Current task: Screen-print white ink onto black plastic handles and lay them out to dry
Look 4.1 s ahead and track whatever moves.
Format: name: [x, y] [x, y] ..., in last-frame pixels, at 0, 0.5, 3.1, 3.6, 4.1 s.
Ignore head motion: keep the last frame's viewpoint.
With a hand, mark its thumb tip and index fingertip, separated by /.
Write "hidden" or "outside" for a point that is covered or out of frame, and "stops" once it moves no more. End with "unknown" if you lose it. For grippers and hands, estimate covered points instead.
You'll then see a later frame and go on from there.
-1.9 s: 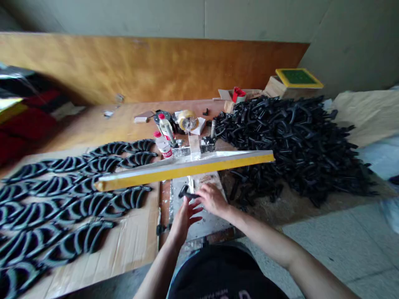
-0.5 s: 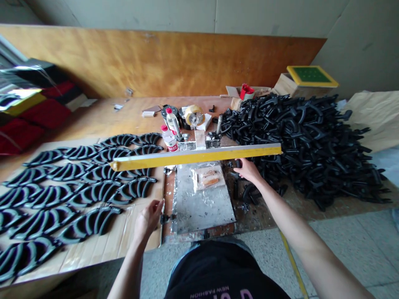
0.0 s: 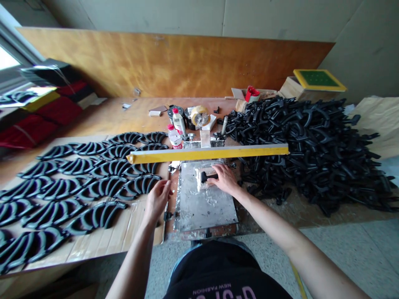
yellow-edged screen printing frame: [209, 153] [209, 190] [197, 158] [207, 152] [210, 196]
black plastic handle: [209, 177] hidden hidden hidden [141, 217]
black plastic handle: hidden hidden [246, 172] [207, 177] hidden

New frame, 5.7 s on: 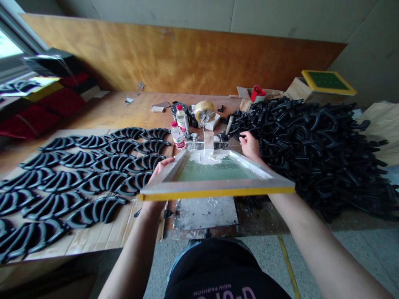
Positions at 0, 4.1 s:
yellow-edged screen printing frame: [213, 174] [213, 189]
left hand: [164, 163]/[172, 160] [168, 172]/[177, 177]
right hand: [239, 140]/[238, 136] [249, 160]/[247, 149]

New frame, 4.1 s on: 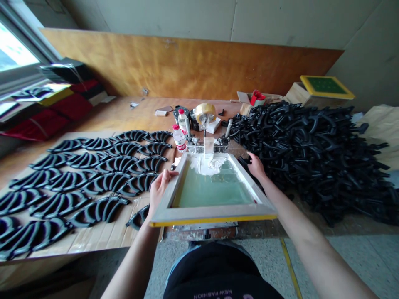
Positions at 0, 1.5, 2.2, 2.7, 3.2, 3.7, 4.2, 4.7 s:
yellow-edged screen printing frame: [212, 188] [212, 192] [225, 154] [225, 154] [225, 154] [218, 151] [210, 195] [209, 195]
small wooden squeegee: [209, 146] [209, 146] [209, 146] [209, 146] [209, 146] [209, 146] [209, 146] [210, 174]
black plastic handle: hidden hidden [204, 181] [124, 240] [129, 227] stops
black plastic handle: hidden hidden hidden [239, 168] [241, 166] [206, 175] hidden hidden
left hand: [169, 171]/[177, 176] [171, 177]/[177, 177] [204, 191]/[209, 194] [130, 237]/[138, 236] [137, 217]/[136, 228] [158, 146]/[172, 150] [180, 193]/[179, 186] [182, 194]/[182, 191]
right hand: [248, 161]/[246, 151] [218, 144]/[215, 132] [210, 186]/[210, 187] [242, 171]/[243, 170] [238, 169]/[240, 164] [207, 185]/[203, 176] [227, 153]/[227, 141] [212, 180]/[212, 182]

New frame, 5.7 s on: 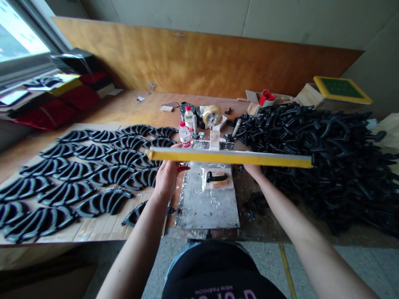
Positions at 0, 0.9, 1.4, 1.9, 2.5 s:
yellow-edged screen printing frame: [228, 157] [238, 147] stops
black plastic handle: [216, 176] [122, 237] [121, 235] [120, 232] [107, 221]
black plastic handle: [254, 202] [252, 207] [216, 175] stops
left hand: [176, 153]/[181, 149] [125, 235]/[137, 234] unknown
right hand: [238, 156]/[238, 155] [257, 200]/[249, 200] [221, 179]/[215, 173] [184, 198]/[180, 196] [149, 213]/[149, 206]

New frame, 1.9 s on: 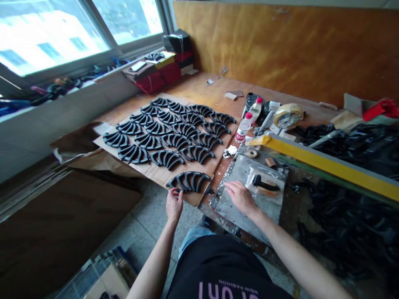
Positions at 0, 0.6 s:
black plastic handle: [173, 187] [167, 174]
left hand: [181, 191]/[178, 189] [178, 181]/[179, 179]
right hand: [227, 188]/[223, 183] [192, 183]/[193, 177]

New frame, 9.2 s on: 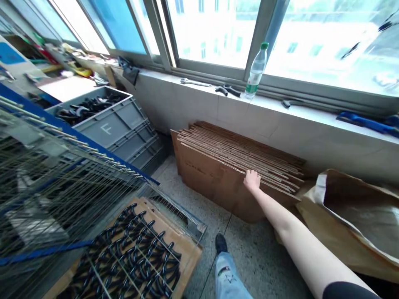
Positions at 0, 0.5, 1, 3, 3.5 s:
plain taped cardboard sheet: [228, 184] [226, 203] [312, 267] hidden hidden
right hand: [247, 178]/[247, 175] [242, 201]/[243, 200] unknown

